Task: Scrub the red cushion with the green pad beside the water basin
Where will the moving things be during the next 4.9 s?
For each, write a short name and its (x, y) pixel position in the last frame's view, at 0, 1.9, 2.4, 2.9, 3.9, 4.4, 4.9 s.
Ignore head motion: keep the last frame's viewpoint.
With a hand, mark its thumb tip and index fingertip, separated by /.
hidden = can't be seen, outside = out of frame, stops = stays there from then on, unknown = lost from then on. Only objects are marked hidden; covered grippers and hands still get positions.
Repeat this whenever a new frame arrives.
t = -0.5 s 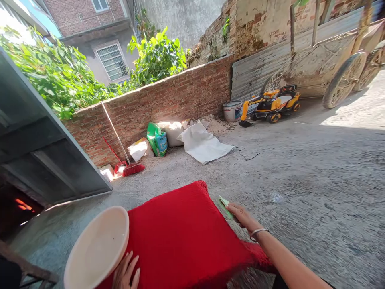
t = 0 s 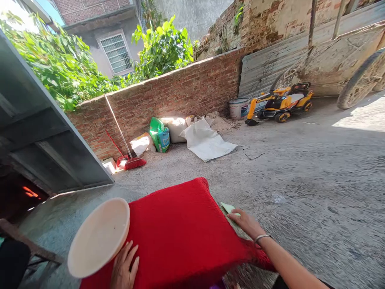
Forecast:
light green scrub brush: (232, 215) (231, 209) (237, 214) (239, 221) (236, 221) (224, 215) (179, 242)
left hand: (134, 257)/(137, 246) (136, 257)/(138, 246) (136, 256)/(139, 245) (137, 254)/(140, 244) (137, 252)/(140, 243) (138, 251)/(143, 241) (136, 255)/(146, 245)
right hand: (226, 209)/(225, 210) (228, 207)/(226, 208) (232, 216)/(233, 217) (233, 216)/(236, 217) (231, 231)/(234, 225) (222, 224)/(223, 220) (174, 257)/(177, 249)

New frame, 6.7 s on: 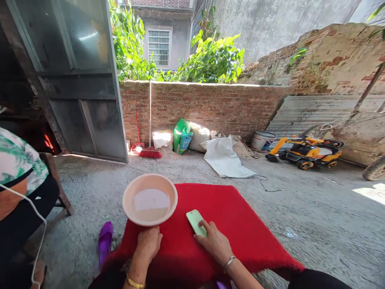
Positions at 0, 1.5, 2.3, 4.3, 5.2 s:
light green scrub brush: (197, 223) (259, 241) (204, 226) (191, 192) (186, 195)
left hand: (159, 234)/(158, 235) (170, 230)/(172, 226) (174, 230)/(178, 225) unknown
right hand: (198, 234)/(199, 227) (254, 247)/(255, 243) (208, 238)/(206, 231) (191, 198)/(191, 196) unknown

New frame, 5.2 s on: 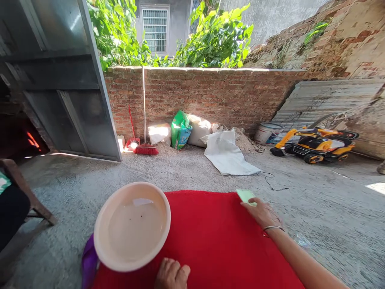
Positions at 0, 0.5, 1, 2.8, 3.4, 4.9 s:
light green scrub brush: (182, 205) (179, 207) hidden (274, 235) (241, 253) (257, 254)

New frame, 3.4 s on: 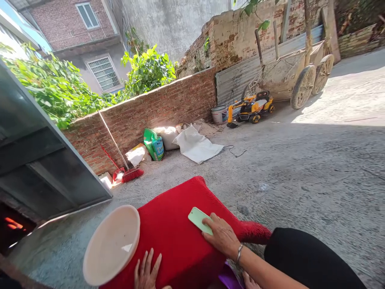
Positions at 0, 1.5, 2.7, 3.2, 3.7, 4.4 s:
light green scrub brush: (202, 221) (212, 216) (159, 252) (190, 238) (222, 223) (231, 216)
left hand: (166, 280)/(159, 255) (173, 275)/(163, 247) (140, 268)/(143, 256) (143, 262)/(150, 258) stops
right hand: (206, 231)/(203, 225) (212, 225)/(213, 218) (163, 266)/(161, 256) unknown

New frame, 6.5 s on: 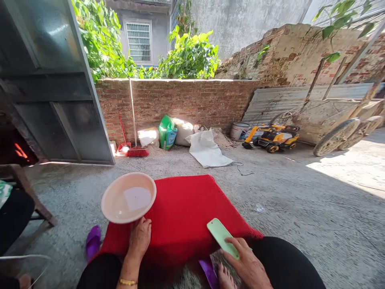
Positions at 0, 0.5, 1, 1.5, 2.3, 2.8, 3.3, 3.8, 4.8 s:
light green scrub brush: (223, 238) (226, 235) (238, 227) (239, 225) (240, 222) (238, 220) (218, 224) (235, 223) (200, 218)
left hand: (147, 224)/(151, 223) (146, 224)/(149, 224) (146, 224)/(149, 223) (146, 224)/(150, 223) (151, 227)/(151, 223) stops
right hand: (222, 249)/(222, 243) (227, 245)/(226, 240) (239, 234)/(238, 231) unknown

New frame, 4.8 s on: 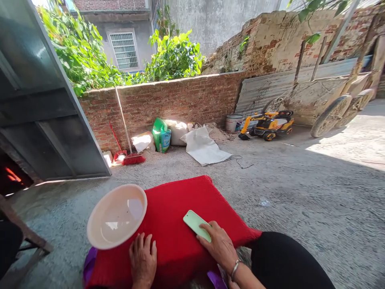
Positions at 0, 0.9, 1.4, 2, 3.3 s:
light green scrub brush: (198, 226) (222, 216) (203, 223) (198, 227) (187, 227)
right hand: (200, 234)/(199, 227) (219, 220)/(221, 217) (204, 232)/(205, 225) (201, 236)/(200, 227) (189, 236)/(189, 228)

